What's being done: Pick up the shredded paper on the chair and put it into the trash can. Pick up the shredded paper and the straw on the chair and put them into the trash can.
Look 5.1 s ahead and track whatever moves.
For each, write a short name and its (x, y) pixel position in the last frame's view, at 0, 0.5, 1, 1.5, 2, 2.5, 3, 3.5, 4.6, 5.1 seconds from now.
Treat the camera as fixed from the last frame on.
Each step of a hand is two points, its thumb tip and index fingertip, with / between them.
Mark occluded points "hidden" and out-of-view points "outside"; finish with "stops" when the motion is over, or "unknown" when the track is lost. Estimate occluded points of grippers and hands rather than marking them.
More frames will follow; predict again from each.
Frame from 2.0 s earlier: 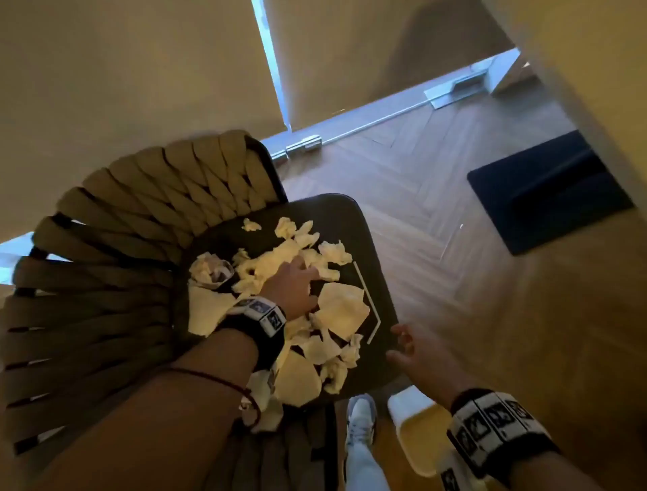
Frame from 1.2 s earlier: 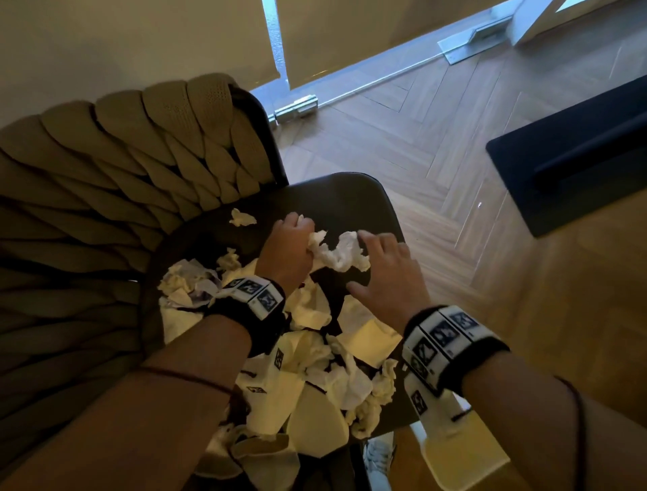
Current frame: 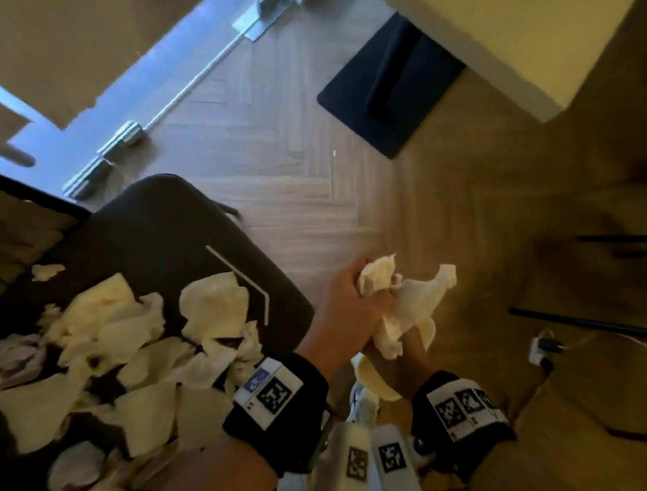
bunch of crumpled white tissue: (404, 297) (421, 342) (409, 334) hidden hidden hidden hidden hidden hidden hidden
folded cream paper piece: (214, 307) (214, 307) (214, 307) (214, 307) (224, 301) (154, 292) (148, 304) (184, 299) (401, 341) hidden
white bent straw: (246, 279) (246, 279) (246, 279) (246, 279) (246, 279) (242, 261) (241, 316) (241, 378) (415, 340) hidden
crumpled white tissue scraps: (227, 362) (227, 362) (227, 362) (227, 362) (227, 362) (227, 362) (223, 359) (234, 349) (427, 359) hidden
left hand: (393, 291)/(399, 279) (415, 345)/(406, 337) (399, 339)/(395, 347) (235, 313)/(205, 273) (228, 301)/(213, 275) (161, 286)/(144, 275) (157, 296)/(138, 287) (189, 295)/(170, 283) (401, 352)/(392, 342) (396, 355)/(391, 358)
right hand: (367, 327)/(375, 314) (423, 341)/(409, 344) (406, 347)/(402, 352) (305, 316)/(307, 307) (243, 314)/(256, 267) (246, 275)/(248, 273) (239, 401)/(235, 345) (243, 369)/(242, 343) (403, 348)/(404, 347) (401, 353)/(397, 354)

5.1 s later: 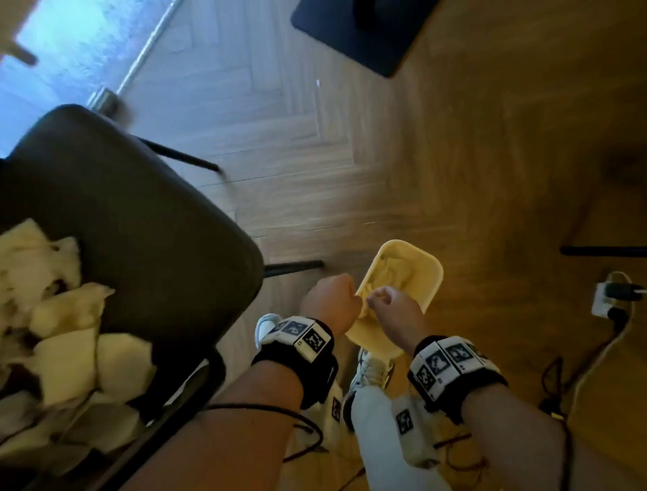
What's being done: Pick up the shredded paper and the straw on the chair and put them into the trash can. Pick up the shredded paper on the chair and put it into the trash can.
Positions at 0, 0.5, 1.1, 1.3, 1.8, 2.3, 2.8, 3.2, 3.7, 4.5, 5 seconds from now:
crumpled cream paper wad: (35, 265) (35, 265) (71, 261) (53, 269) outside outside outside outside (348, 228) (392, 277) hidden
torn paper cup piece with tissue: (67, 359) (67, 359) (67, 359) (67, 359) (67, 359) (55, 397) (21, 387) (44, 333) (399, 320) hidden hidden
left hand: (360, 296)/(354, 300) (34, 302)/(9, 272) (40, 277)/outside (14, 281)/(16, 276) outside outside outside outside (351, 241)/(343, 244) (388, 310)/(376, 300) (95, 274)/(103, 275)
right hand: (369, 294)/(368, 297) (137, 262)/(150, 255) (77, 285)/(87, 272) (65, 285)/(75, 277) (27, 375)/outside (34, 415)/(36, 346) (3, 397)/(10, 342) (9, 365)/(26, 294) (391, 339)/(410, 299) (402, 300)/(403, 296) (166, 313)/(170, 307)

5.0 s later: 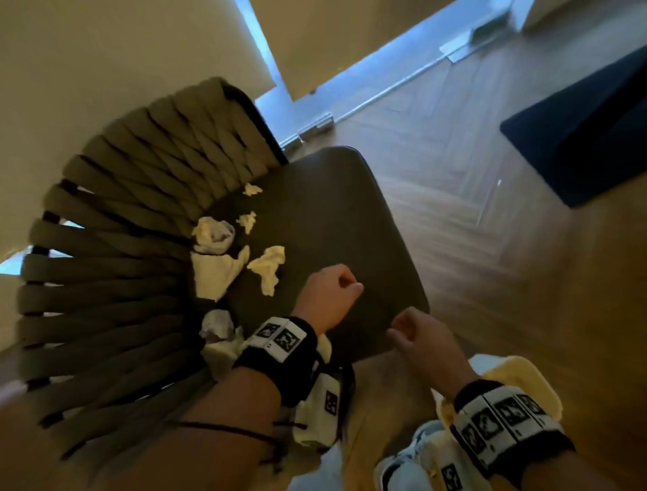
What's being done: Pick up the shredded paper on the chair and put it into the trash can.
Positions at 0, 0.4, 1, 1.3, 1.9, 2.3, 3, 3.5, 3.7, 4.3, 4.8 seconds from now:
crumpled white paper ball: (213, 235) (213, 235) (225, 231) (218, 224) (243, 220) (435, 288) (495, 406) hidden hidden hidden hidden
small white tissue scrap: (267, 268) (267, 268) (228, 225) (236, 222) (251, 215) (496, 305) hidden hidden hidden hidden hidden
torn paper piece with tissue wad: (220, 346) (220, 346) (220, 346) (220, 346) (220, 346) (220, 346) (220, 346) (220, 346) (219, 347) (215, 348) (204, 355)
left hand: (361, 282)/(360, 283) (227, 272)/(187, 263) (222, 245)/(213, 224) (211, 233)/(201, 223) (238, 231)/(233, 209) (430, 301)/(432, 274) (515, 432)/(478, 392) (442, 328)/(436, 331) (306, 297)/(304, 295) (221, 319)/(217, 306) (199, 368)/(212, 353)
right hand: (387, 331)/(391, 328) (282, 277)/(289, 237) (256, 233)/(257, 216) (232, 228)/(228, 190) (269, 222)/(274, 216) (495, 304)/(495, 307) (550, 405)/(551, 405) (425, 327)/(422, 328) (335, 314)/(336, 297) (248, 363)/(248, 322) (258, 345)/(259, 332)

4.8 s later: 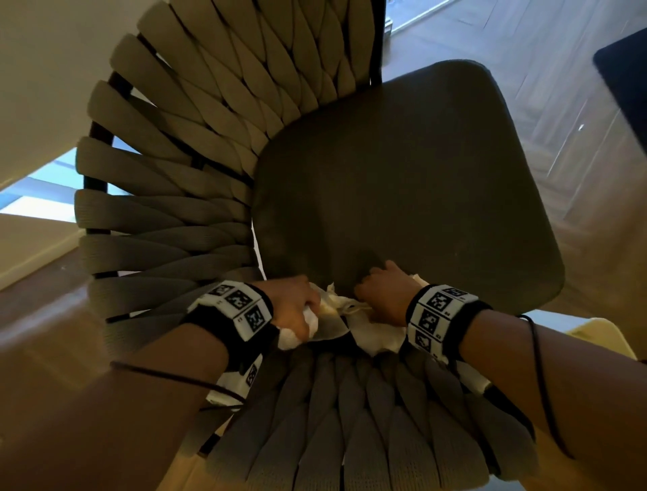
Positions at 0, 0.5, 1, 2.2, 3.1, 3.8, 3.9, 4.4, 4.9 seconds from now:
torn paper piece with tissue wad: (311, 321) (337, 298) outside hidden hidden hidden hidden hidden hidden
torn paper cup piece: (372, 329) (382, 262) outside hidden hidden hidden hidden hidden hidden
flat cream paper piece: (424, 307) (424, 307) hidden hidden (456, 287) outside (624, 384) hidden hidden
left hand: (310, 336)/(315, 317) (336, 300)/(333, 283) outside (594, 308)/(580, 296) (463, 289)/(459, 277) outside outside/(646, 325) (600, 362)/(595, 361) outside
right hand: (366, 309)/(360, 294) (383, 250)/(382, 247) outside (562, 354)/(548, 337) (457, 301)/(461, 277) outside/(646, 374) (627, 378)/(625, 379) (628, 388)/(626, 380) outside

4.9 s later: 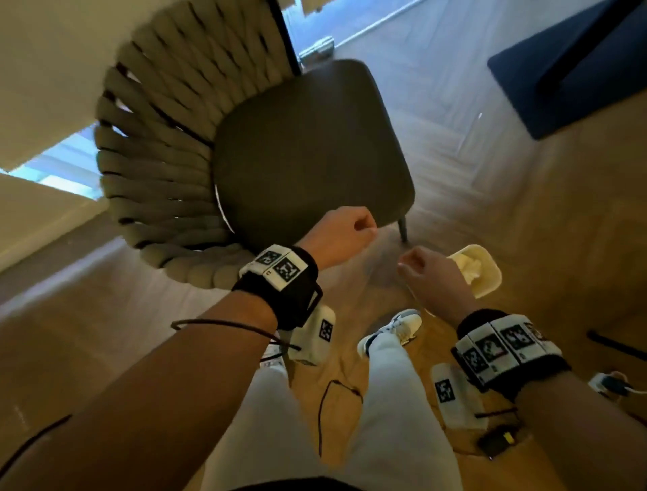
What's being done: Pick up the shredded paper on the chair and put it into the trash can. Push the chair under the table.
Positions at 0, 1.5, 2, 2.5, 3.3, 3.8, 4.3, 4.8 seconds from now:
woven-back chair with dark seat: (273, 162) (320, 189) (323, 192) (357, 154) (439, 114) (468, 91) (478, 98) (484, 98)
left hand: (378, 229)/(380, 233) (71, 137)/(88, 114) (97, 163)/(125, 148) (172, 135)/(191, 123) (322, 50)/(332, 42) outside outside outside
right hand: (397, 263)/(399, 267) (104, 186)/(124, 181) (96, 187)/(130, 200) (177, 159)/(202, 167) (336, 64)/(358, 80) (403, 21)/(427, 29) outside/(477, 12) outside/(484, 0)

